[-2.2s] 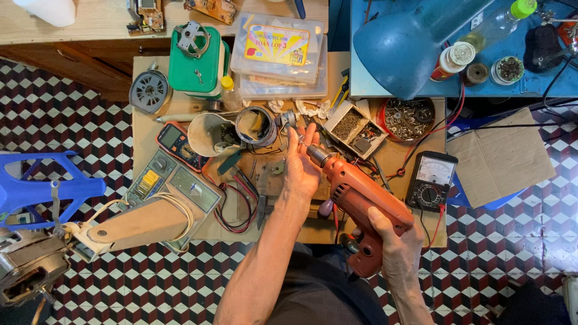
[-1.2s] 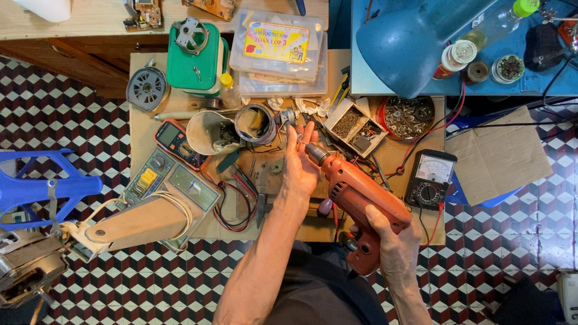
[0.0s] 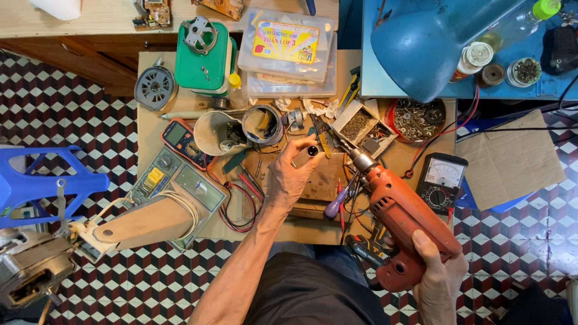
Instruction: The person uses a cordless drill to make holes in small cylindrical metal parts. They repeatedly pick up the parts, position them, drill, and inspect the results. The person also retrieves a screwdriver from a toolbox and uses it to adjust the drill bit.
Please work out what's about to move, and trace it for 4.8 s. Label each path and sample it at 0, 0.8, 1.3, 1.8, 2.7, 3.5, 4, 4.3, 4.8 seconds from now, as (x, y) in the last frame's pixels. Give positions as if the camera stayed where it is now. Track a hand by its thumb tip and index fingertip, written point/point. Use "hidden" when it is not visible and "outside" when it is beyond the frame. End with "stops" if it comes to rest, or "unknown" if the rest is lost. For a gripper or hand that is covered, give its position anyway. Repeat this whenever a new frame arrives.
orange electric drill: (405, 212) (391, 189) (391, 189) (388, 191) (391, 204) (389, 205) (387, 207) (383, 193) (411, 204)
small metal cylinder: (306, 155) (313, 136) (313, 135) (313, 137) (312, 138) (311, 142) (313, 148) (314, 157) (292, 159)
left hand: (322, 155)/(313, 142) (323, 138)/(321, 124) (322, 138)/(321, 123) (323, 139)/(323, 125) (321, 140)/(319, 125) (318, 144)/(318, 129) (319, 151)/(319, 136) (318, 161)/(318, 148) (300, 158)/(297, 155)
right hand: (420, 233)/(415, 215) (407, 201)/(401, 194) (405, 196)/(400, 191) (405, 202)/(398, 196) (405, 216)/(406, 211) (403, 218)/(403, 212) (401, 219)/(405, 215) (388, 204)/(401, 194) (429, 205)/(417, 202)

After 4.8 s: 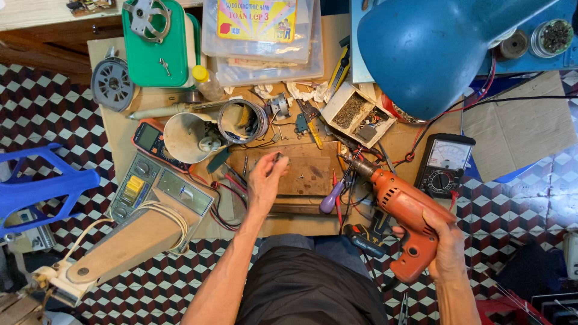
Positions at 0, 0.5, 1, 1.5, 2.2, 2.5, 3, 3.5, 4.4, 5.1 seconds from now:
orange electric drill: (408, 206) (381, 182) (359, 175) stops
small metal cylinder: (275, 160) (229, 192) (274, 190) (303, 228) (274, 253) (266, 255) (265, 251) (270, 231) (267, 217) (274, 168)
left hand: (284, 159)/(281, 153) (217, 190)/(226, 187) (285, 197)/(276, 183) (316, 231)/(304, 221) (277, 268)/(272, 251) (265, 268)/(261, 253) (268, 265)/(268, 249) (261, 223)/(269, 225) (259, 207)/(266, 215) (265, 165)/(274, 166)
right hand: (428, 210)/(415, 200) (401, 177)/(381, 173) (377, 183)/(375, 179) (340, 225)/(335, 217) (293, 248)/(284, 243) (281, 250)/(272, 244) (285, 251)/(276, 242) (272, 255)/(278, 238) (275, 253)/(283, 237) (324, 192)/(325, 185)

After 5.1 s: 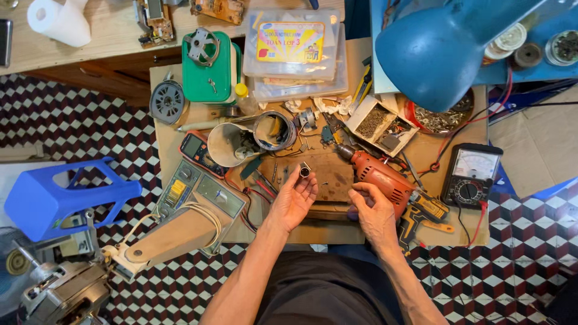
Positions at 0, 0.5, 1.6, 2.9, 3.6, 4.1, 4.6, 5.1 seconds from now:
small metal cylinder: (304, 172) (292, 178) (255, 180) (274, 164) (329, 139) (334, 137) (331, 137) (328, 137)
long thin screw: hidden hidden hidden (308, 159) (351, 169) (348, 142) (340, 138) hidden
left hand: (296, 169)/(304, 172) (285, 175)/(293, 176) (244, 179)/(258, 177) (278, 170)/(272, 156) (336, 145)/(329, 129) (339, 144)/(334, 127) (338, 145)/(330, 128) (336, 147)/(328, 131)
right hand: (352, 193)/(352, 188) (335, 188)/(337, 181) (306, 143)/(311, 145) (307, 150)/(309, 156) (364, 162)/(359, 165) (358, 150)/(353, 142) (344, 141)/(346, 131) (337, 145)/(342, 122)

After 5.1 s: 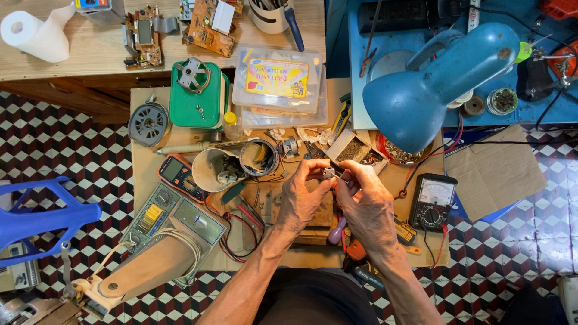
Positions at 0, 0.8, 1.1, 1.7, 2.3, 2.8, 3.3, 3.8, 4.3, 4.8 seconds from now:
orange electric drill: (350, 221) (350, 221) (350, 221) (350, 221) (350, 221) (362, 208) (362, 205) (364, 204) stops
small metal cylinder: (327, 172) (326, 179) (327, 180) (318, 183) (303, 205) (304, 204) (291, 198) (300, 201) stops
left hand: (335, 182)/(327, 166) (333, 187)/(331, 168) (334, 188)/(332, 171) (312, 182)/(313, 175) (306, 208)/(305, 193) (315, 208)/(306, 197) (299, 201)/(295, 190) (308, 205)/(301, 194) (308, 204)/(301, 194) (309, 209)/(298, 200)
right hand: (339, 183)/(344, 162) (340, 170)/(343, 164) (342, 172)/(342, 171) (333, 177)/(330, 190) (318, 208)/(324, 204) (365, 231)/(377, 228) (360, 227)/(358, 221) (361, 223)/(358, 216) stops

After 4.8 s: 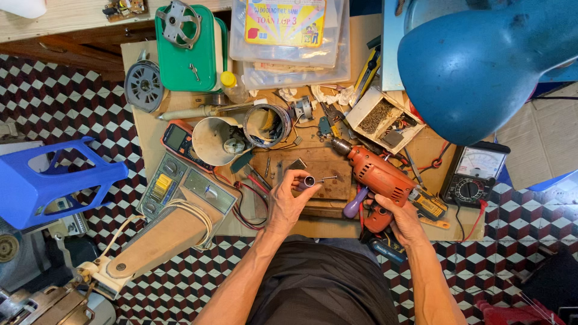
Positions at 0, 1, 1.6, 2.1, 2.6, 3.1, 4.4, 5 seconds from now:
orange electric drill: (380, 178) (382, 179) (379, 179) (366, 171) stops
small metal cylinder: (308, 181) (310, 188) (306, 190) (263, 209) (287, 196) (295, 191) (292, 186) (292, 186)
left hand: (318, 188)/(306, 178) (317, 191)/(307, 180) (313, 193)/(304, 181) (274, 208)/(267, 197) (292, 189)/(289, 181) (298, 187)/(287, 169) (309, 252)/(303, 236) (269, 190)/(272, 179)
right hand: (378, 198)/(377, 188) (379, 199)/(376, 190) (377, 197)/(377, 189) (395, 225)/(409, 216) (375, 272)/(385, 264) (372, 277)/(381, 265) (401, 276)/(403, 256) (426, 165)/(427, 161)

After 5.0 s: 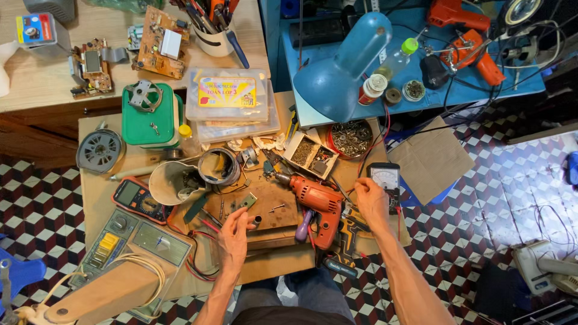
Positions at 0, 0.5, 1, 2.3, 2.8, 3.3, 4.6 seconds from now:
left hand: (243, 215)/(245, 209) (251, 226)/(251, 221) (275, 224)/(274, 220) (286, 234)/(284, 226) (246, 186)/(249, 186) (215, 109)/(227, 113) (213, 138)/(218, 138)
right hand: (358, 183)/(358, 182) (362, 146)/(365, 148) (375, 145)/(375, 145) (360, 142)/(365, 136) (292, 182)/(291, 178) (239, 139)/(248, 124) (230, 18)/(232, 10)

